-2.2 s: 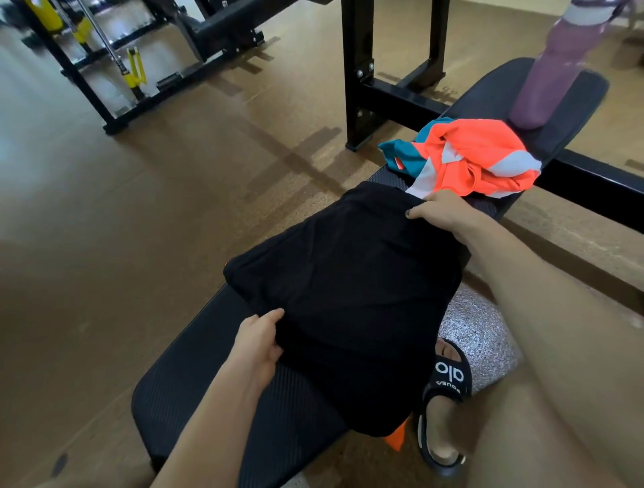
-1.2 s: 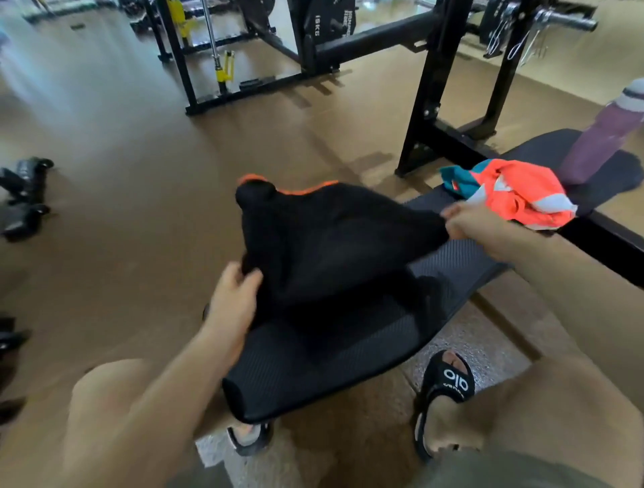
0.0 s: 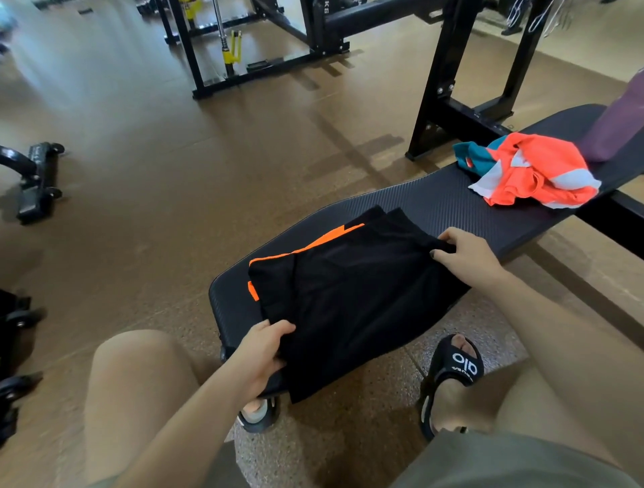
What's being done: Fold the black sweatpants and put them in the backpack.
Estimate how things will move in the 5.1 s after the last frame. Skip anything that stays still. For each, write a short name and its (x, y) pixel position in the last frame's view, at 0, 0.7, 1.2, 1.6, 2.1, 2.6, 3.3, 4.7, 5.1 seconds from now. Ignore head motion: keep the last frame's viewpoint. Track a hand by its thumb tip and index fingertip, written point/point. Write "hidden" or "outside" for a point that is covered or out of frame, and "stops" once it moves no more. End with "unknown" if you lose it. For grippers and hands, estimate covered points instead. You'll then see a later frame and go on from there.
black sweatpants with orange stripe: (354, 297) (360, 294) (361, 296) (351, 296) (346, 295) (346, 295) (370, 303) (369, 305) (365, 309)
left hand: (292, 329)/(297, 318) (265, 279)/(270, 274) (265, 270)/(268, 259) (259, 261)/(257, 260) (271, 260)/(250, 256) (266, 276)/(268, 267) (328, 382)/(334, 344) (270, 345)/(294, 332) (267, 367)/(286, 347)
right hand: (432, 252)/(438, 250) (430, 241)/(421, 227) (415, 225)/(407, 205) (409, 220)/(402, 202) (376, 209)/(376, 183) (373, 206)/(367, 204) (468, 283)/(449, 266) (464, 262)/(457, 251) (466, 283)/(449, 247)

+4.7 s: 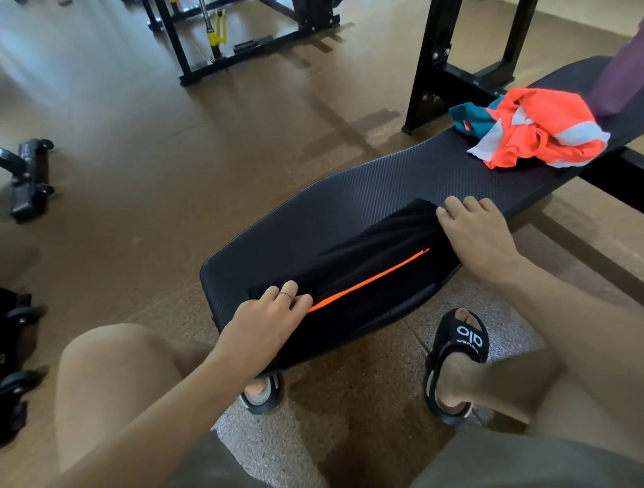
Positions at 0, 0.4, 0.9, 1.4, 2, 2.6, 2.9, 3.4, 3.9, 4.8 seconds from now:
black sweatpants with orange stripe: (364, 277) (360, 282) (354, 283) (353, 284) (355, 287) (352, 285) (345, 286) (340, 292) (342, 286) (413, 263)
left hand: (263, 323)/(287, 308) (262, 345)/(279, 324) (274, 332)/(271, 315) (266, 314)/(260, 318) (277, 335)/(273, 339) (284, 334)/(265, 350) (277, 316)/(271, 310) (286, 289)/(278, 299) (292, 307)/(259, 307) (425, 208)/(374, 192)
right hand: (463, 227)/(456, 216) (466, 249)/(447, 213) (426, 280)/(391, 251) (423, 267)/(405, 231) (440, 265)/(425, 230) (446, 268)/(435, 224) (351, 279)/(335, 244) (338, 282)/(339, 248) (350, 274)/(354, 240) (459, 183)/(426, 188)

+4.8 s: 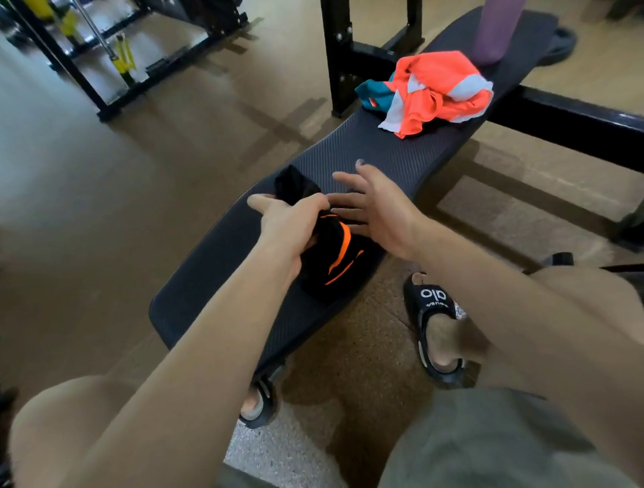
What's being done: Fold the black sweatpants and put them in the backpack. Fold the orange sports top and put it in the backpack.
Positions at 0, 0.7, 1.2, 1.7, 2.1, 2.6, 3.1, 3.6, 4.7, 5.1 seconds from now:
black sweatpants with orange stripe: (332, 252) (341, 235) (343, 242) (416, 249) (478, 269) outside (633, 445) (601, 403) hidden hidden
left hand: (326, 199)/(280, 195) (324, 239)/(280, 226) (329, 238)/(312, 223) (411, 239)/(456, 189) (472, 236)/(570, 206) outside outside/(596, 379) (593, 380)/(590, 350) (511, 199)/(526, 195) (401, 165)/(388, 133)
right hand: (353, 167)/(332, 177) (361, 212)/(372, 190) (365, 242)/(374, 230) (425, 280)/(423, 193) (483, 329)/(489, 233) outside outside/(638, 421) (630, 414)/(628, 403) (542, 265)/(544, 262) (423, 135)/(442, 104)

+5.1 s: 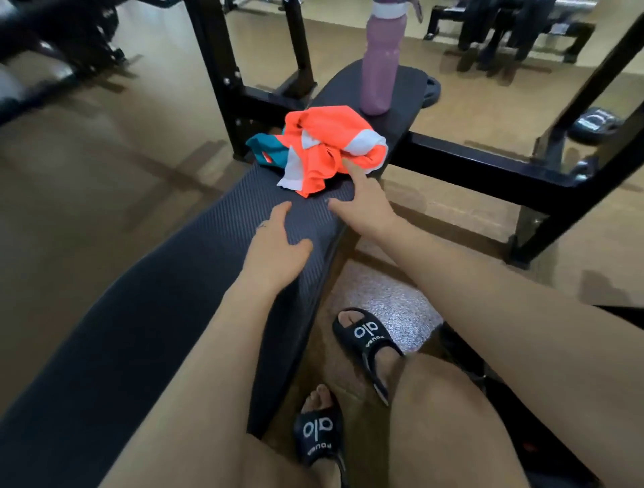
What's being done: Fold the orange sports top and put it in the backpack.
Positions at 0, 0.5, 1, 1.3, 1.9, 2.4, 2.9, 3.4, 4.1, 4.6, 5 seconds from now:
orange, teal and white sports top: (322, 148) (309, 160) (300, 224) (280, 238) (256, 325) (246, 320) (248, 325) (246, 318) (248, 327) (242, 323) (241, 316)
left hand: (308, 238)/(288, 200) (286, 258)/(241, 211) (217, 303)/(218, 306) (170, 306)/(161, 257) (279, 289)/(270, 282) (266, 264)/(244, 223) (224, 228)/(246, 242) (203, 217)/(226, 236) (252, 272)/(252, 268) (217, 243)/(219, 229) (199, 225)/(197, 206)
right hand: (327, 199)/(342, 163) (294, 220)/(297, 229) (268, 292)/(271, 278) (307, 278)/(307, 237) (305, 297)/(297, 302) (302, 258)/(297, 218) (303, 256)/(313, 242) (295, 169)/(297, 159) (304, 259)/(303, 255) (266, 259)/(253, 237) (274, 200)/(272, 190)

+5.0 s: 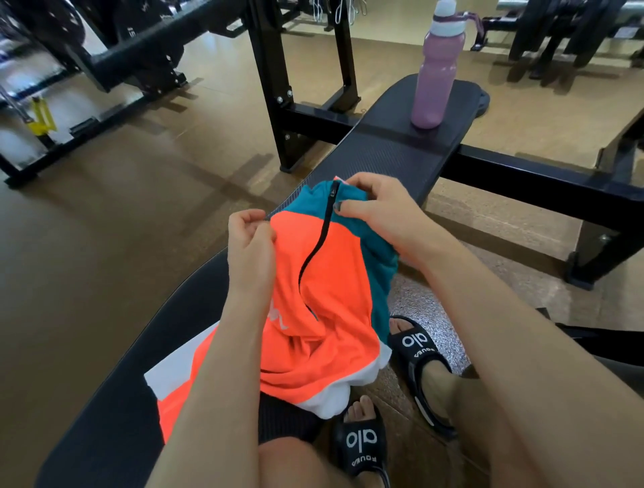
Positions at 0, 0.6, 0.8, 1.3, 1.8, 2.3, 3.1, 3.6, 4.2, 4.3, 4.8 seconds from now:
orange, teal and white sports top: (307, 317) (306, 316) (305, 307) (296, 308) (290, 313) (280, 338) (249, 366) (255, 354) (219, 386) (208, 395) (226, 383)
left hand: (268, 231)/(267, 214) (306, 255)/(291, 256) (287, 223)/(284, 225) (254, 258)/(227, 237) (241, 359)/(216, 342) (203, 405)/(169, 354) (117, 448)/(98, 469) (142, 466)/(161, 412) outside/(0, 457) outside (102, 467)/(86, 432)
right hand: (338, 210)/(337, 201) (365, 229)/(364, 205) (364, 219)/(361, 196) (359, 219)/(369, 179) (288, 375)/(279, 346) (288, 458)/(260, 437) outside (261, 480)/(231, 453) outside outside outside

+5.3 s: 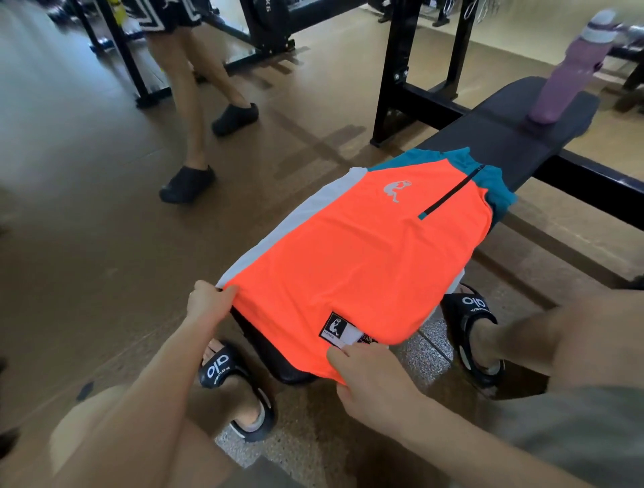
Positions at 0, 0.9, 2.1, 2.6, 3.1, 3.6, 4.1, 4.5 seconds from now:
orange, teal and white sports top: (362, 257) (359, 259) (346, 266) (346, 270) (347, 271) (362, 271) (372, 263) (381, 261)
left hand: (233, 289)/(221, 300) (229, 276)/(225, 281) (216, 257)/(211, 263) (218, 268)/(214, 265) (215, 266)/(204, 264) (225, 270)/(192, 258) (344, 309)/(343, 278) (376, 293)/(379, 267)
right hand: (346, 392)/(340, 375) (299, 432)/(290, 400) (322, 412)/(314, 401) (326, 410)/(323, 397) (328, 420)/(327, 406) (361, 386)/(356, 379) (398, 334)/(396, 325) (392, 346)/(384, 331)

